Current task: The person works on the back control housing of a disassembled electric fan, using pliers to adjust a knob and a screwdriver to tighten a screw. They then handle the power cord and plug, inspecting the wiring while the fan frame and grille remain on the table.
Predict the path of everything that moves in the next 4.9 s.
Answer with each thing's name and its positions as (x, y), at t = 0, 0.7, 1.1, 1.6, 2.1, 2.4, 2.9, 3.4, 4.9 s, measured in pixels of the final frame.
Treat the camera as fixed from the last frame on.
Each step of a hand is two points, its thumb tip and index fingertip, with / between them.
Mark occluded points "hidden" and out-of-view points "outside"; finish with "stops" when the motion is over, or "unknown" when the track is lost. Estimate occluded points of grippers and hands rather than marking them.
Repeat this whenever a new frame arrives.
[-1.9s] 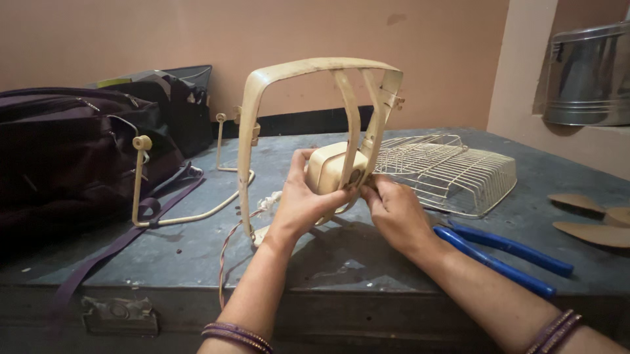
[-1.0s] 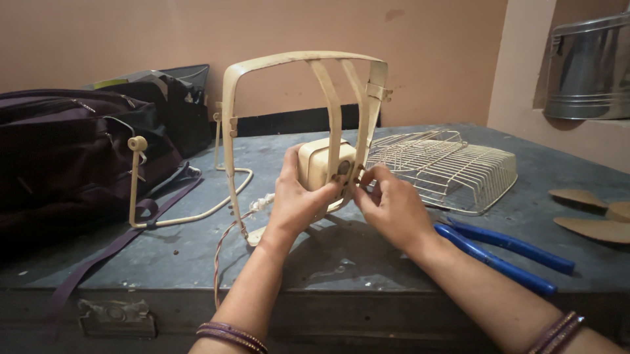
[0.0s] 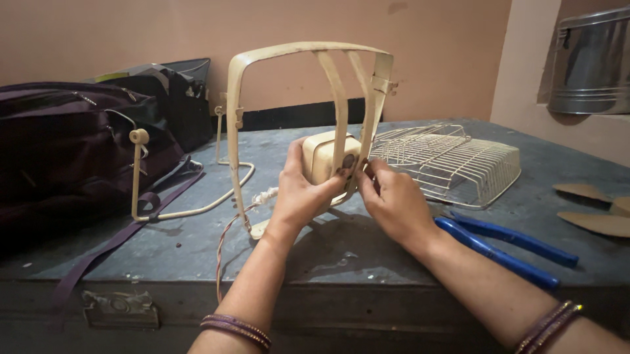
right hand: (360, 174)/(363, 173) (361, 177)/(366, 173) (358, 174)/(357, 175) (358, 181)/(365, 174) (360, 174)/(357, 176) (361, 176)/(361, 174) (363, 176)/(365, 174) (357, 177)/(357, 176) (342, 174)/(348, 168)

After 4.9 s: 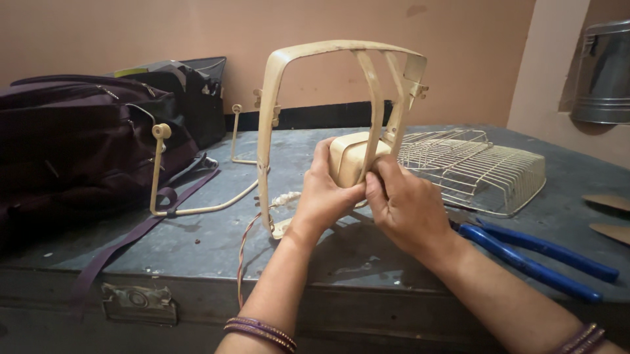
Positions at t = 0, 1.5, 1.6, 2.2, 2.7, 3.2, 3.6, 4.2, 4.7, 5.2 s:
left hand: (369, 180)/(342, 140) (370, 183)/(344, 135) (368, 183)/(346, 137) (368, 183)/(344, 139) (367, 181)/(345, 138) (367, 181)/(344, 138) (367, 183)/(342, 137) (346, 157)/(348, 136) (371, 198)/(348, 130) (368, 194)/(353, 134)

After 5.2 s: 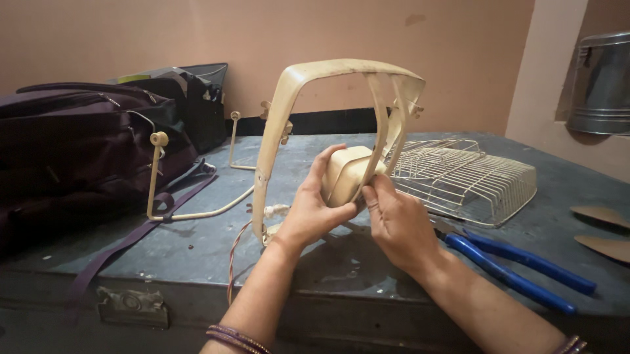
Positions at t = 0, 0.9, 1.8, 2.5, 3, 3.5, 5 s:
cream fan frame with motor housing: (346, 167) (345, 171) (342, 168) (342, 169) (356, 182) (362, 192) (369, 207)
left hand: (358, 204)/(344, 146) (362, 206)/(346, 150) (356, 205)/(321, 148) (358, 209)/(317, 145) (361, 227)/(335, 156) (369, 238)/(358, 168) (364, 214)/(369, 191)
right hand: (367, 189)/(367, 181) (362, 199)/(368, 190) (361, 199)/(363, 188) (361, 200)/(364, 191) (410, 189)/(396, 192) (412, 208)/(404, 203) (373, 175)/(373, 178)

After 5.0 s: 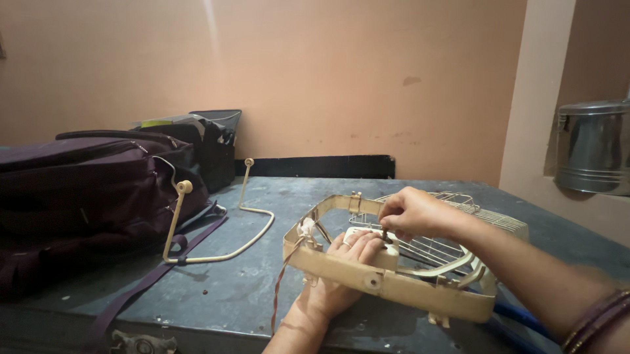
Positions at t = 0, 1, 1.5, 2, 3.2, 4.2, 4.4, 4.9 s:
cream fan frame with motor housing: (379, 256) (381, 237) (356, 191) (348, 205) stops
blue-handled pliers: (515, 321) (515, 321) (515, 321) (515, 321) (492, 292) (474, 294) (468, 260) (482, 255)
left hand: (374, 263)/(379, 242) (378, 266)/(383, 233) (380, 214)/(349, 190) (367, 223)/(340, 202) (378, 231)/(340, 207) (368, 225)/(335, 203) (373, 225)/(337, 205) (373, 224)/(337, 204)
right hand: (382, 223)/(382, 226) (462, 168)/(459, 185) (436, 201)/(435, 197) (424, 265)/(432, 253) (470, 279)/(467, 265) (485, 275)/(444, 252) (484, 276)/(456, 234) (498, 267)/(457, 224)

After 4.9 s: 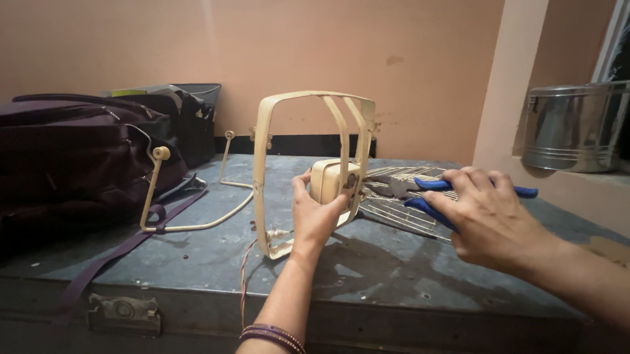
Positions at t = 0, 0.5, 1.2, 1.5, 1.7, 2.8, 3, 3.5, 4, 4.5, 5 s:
blue-handled pliers: (441, 199) (440, 199) (436, 209) (434, 232) (442, 229) (441, 198) (441, 201) (439, 209) (441, 219) (444, 206) (433, 193)
left hand: (347, 192)/(313, 173) (348, 192)/(314, 174) (348, 193)/(314, 172) (344, 191)/(311, 174) (342, 193)/(312, 173) (343, 193)/(311, 175) (344, 194)/(313, 176) (339, 195)/(310, 176) (341, 198)/(312, 176) (344, 210)/(325, 168) (353, 211)/(332, 170)
right hand: (459, 227)/(424, 189) (457, 215)/(431, 187) (458, 230)/(439, 227) (437, 239)/(418, 242) (444, 252)/(422, 238) (459, 217)/(440, 191) (458, 214)/(451, 203) (452, 229)/(432, 235) (447, 235)/(429, 237) (441, 226)/(427, 223) (425, 211)/(417, 210)

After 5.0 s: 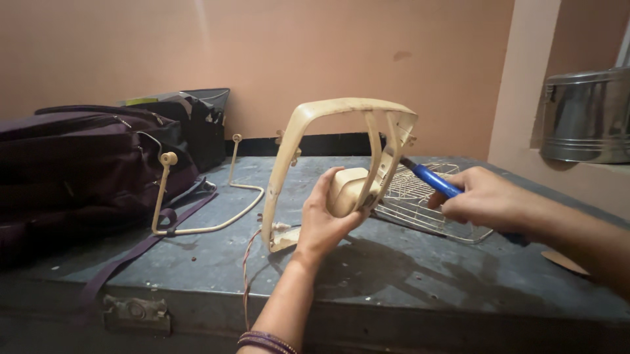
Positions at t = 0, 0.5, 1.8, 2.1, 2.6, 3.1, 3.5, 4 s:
cream fan frame with motor housing: (345, 181) (335, 175) (334, 176) (333, 176) (326, 173) stops
blue-handled pliers: (447, 191) (455, 212) (443, 226) (439, 239) (439, 251) (444, 220) (443, 222) (437, 214)
left hand: (365, 209)/(342, 169) (355, 195)/(327, 161) (355, 194)/(325, 162) (355, 196)/(326, 162) (348, 188)/(319, 161) stops
right hand: (439, 209)/(430, 208) (477, 250)/(464, 216) (457, 261)/(448, 234) (453, 258)/(433, 258) (440, 241)/(417, 261) (457, 258)/(450, 225) (453, 260)/(454, 229) (446, 257)/(446, 220)

